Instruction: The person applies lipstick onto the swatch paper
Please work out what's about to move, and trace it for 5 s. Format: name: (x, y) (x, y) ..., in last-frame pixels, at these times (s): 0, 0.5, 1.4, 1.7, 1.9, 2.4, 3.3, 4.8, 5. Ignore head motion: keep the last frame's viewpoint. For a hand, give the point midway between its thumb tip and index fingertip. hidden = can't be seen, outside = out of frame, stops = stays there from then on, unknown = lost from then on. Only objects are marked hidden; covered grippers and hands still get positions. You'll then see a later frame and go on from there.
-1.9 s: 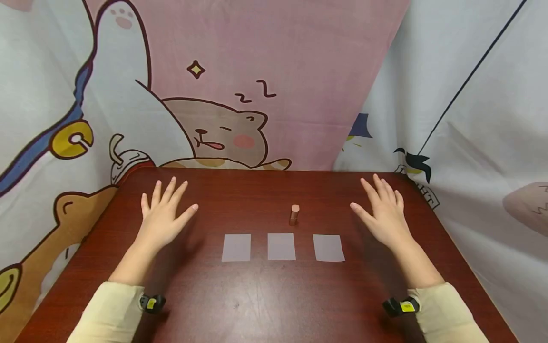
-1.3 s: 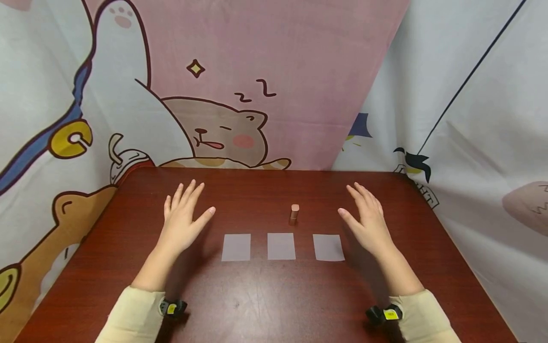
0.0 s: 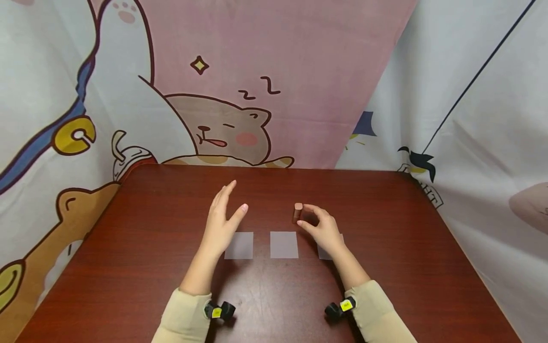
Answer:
rose-gold lipstick cap: (298, 210) (298, 208) (299, 205) (301, 202) (299, 204) (291, 212) (284, 219) (237, 198) (231, 197)
left hand: (246, 193) (261, 196) (266, 196) (271, 197) (277, 200) (288, 209) (293, 220) (237, 197) (234, 196)
right hand: (307, 214) (303, 217) (303, 216) (305, 213) (303, 215) (300, 222) (296, 228) (308, 221) (309, 221)

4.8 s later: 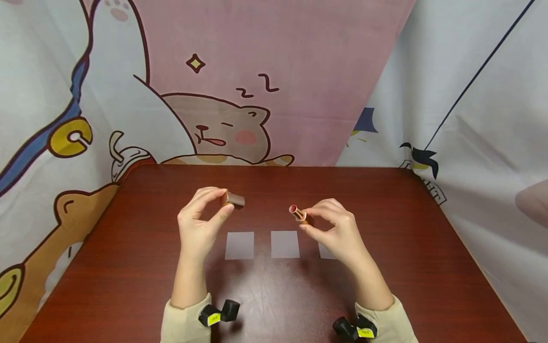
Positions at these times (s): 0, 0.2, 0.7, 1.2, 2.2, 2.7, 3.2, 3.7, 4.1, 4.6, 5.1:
rose-gold lipstick cap: (235, 200) (228, 199) (215, 198) (213, 204) (213, 213) (214, 217) stops
left hand: (235, 199) (232, 198) (222, 197) (220, 202) (220, 212) (221, 214) (222, 217) (222, 218) (220, 207) (228, 197) (255, 204)

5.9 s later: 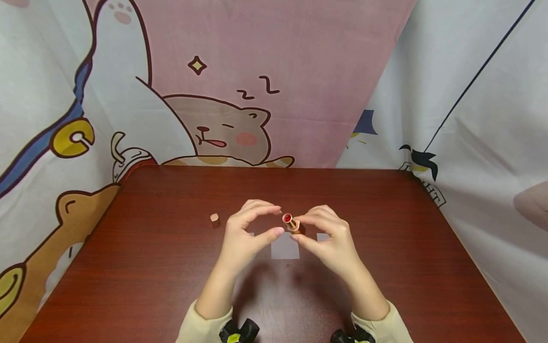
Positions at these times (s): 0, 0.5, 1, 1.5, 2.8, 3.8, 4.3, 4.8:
left hand: (287, 220) (296, 223) (295, 226) (295, 227) (297, 229) (287, 221) stops

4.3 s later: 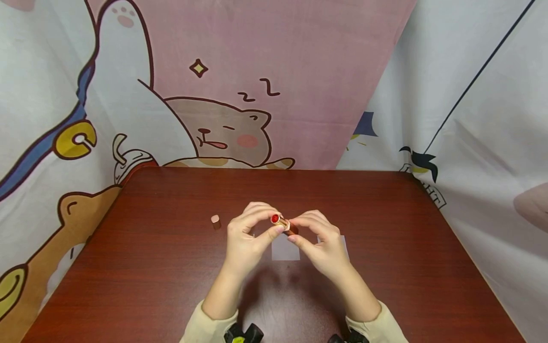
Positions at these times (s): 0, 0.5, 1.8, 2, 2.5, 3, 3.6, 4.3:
left hand: (289, 222) (289, 223) (287, 223) (289, 223) (288, 224) (288, 222) (267, 225) (249, 237)

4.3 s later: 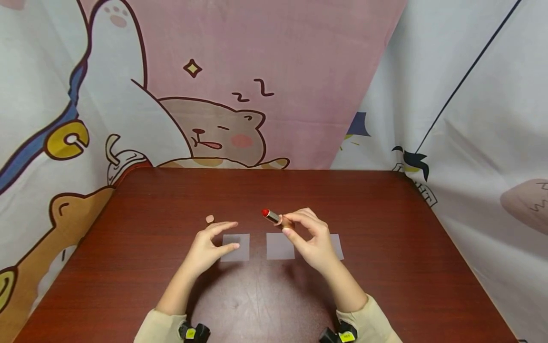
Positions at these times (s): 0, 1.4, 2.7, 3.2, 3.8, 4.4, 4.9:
red lipstick in rose-gold tube: (278, 219) (259, 236) (252, 241) (250, 240) (250, 242) (252, 243) (255, 245)
left hand: (243, 236) (239, 246) stops
right hand: (289, 225) (267, 240) (258, 243) (255, 243) (254, 243) (256, 245) (259, 247)

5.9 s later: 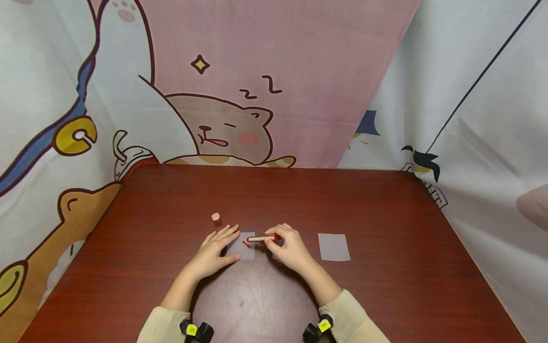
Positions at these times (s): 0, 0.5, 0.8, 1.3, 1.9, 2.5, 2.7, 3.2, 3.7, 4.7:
red lipstick in rose-gold tube: (264, 238) (266, 234) (268, 232) (273, 229) (289, 227) (304, 228) (308, 228) (311, 231) (306, 235) (297, 238)
right hand: (270, 240) (274, 236) (277, 234) (283, 230) (299, 229) (315, 229) (319, 230) (321, 233) (316, 237) (305, 240)

